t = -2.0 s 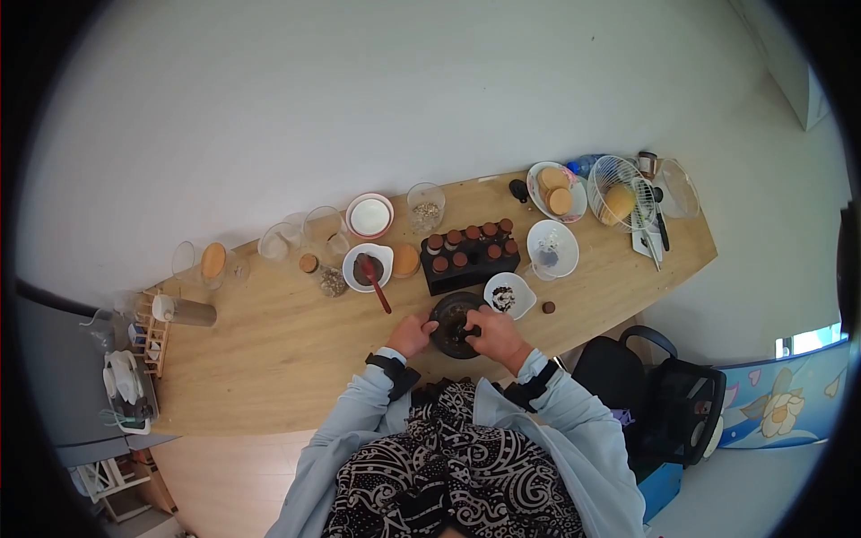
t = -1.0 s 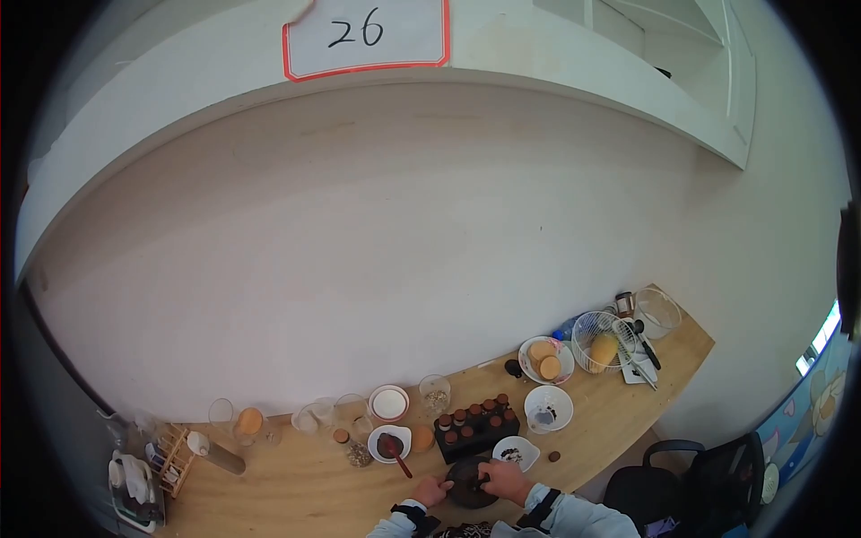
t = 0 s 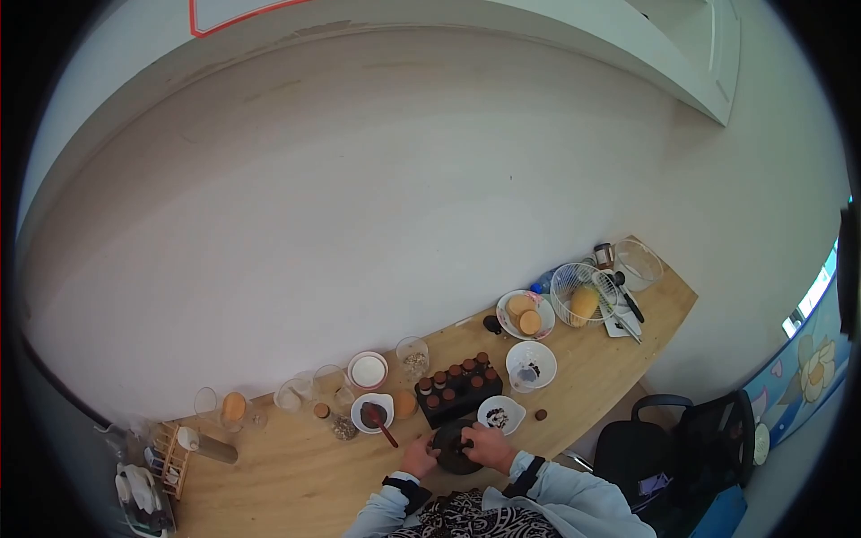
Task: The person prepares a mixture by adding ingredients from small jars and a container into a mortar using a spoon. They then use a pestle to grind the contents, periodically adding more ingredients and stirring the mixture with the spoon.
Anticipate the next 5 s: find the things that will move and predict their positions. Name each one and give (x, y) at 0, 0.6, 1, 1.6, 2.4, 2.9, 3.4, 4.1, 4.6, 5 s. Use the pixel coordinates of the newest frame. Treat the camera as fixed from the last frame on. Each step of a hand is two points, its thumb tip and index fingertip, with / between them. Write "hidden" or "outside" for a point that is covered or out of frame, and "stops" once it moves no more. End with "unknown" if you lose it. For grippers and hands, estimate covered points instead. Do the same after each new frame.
left hand: (441, 454)/(436, 433) (452, 468)/(439, 425) stops

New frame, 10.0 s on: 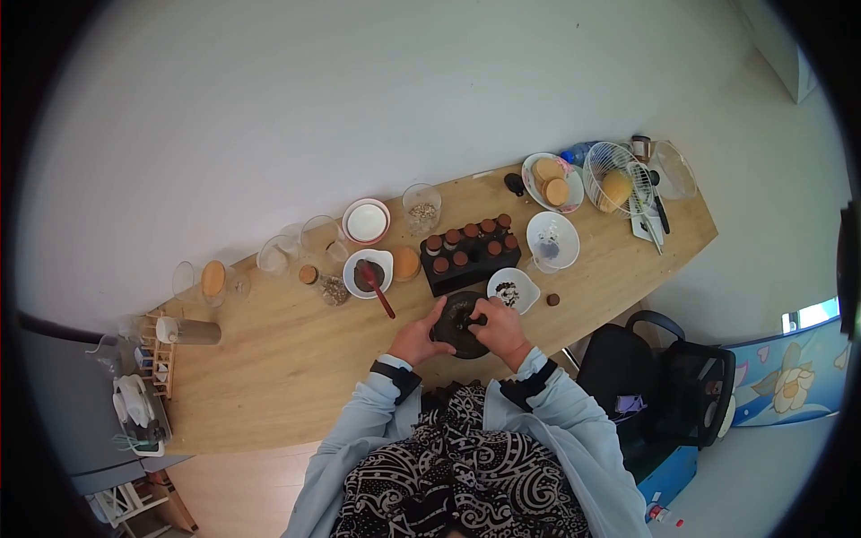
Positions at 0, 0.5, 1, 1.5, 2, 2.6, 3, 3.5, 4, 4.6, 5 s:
left hand: (453, 352)/(443, 294) (452, 354)/(444, 296) (452, 354)/(443, 297) (442, 327)/(443, 297) stops

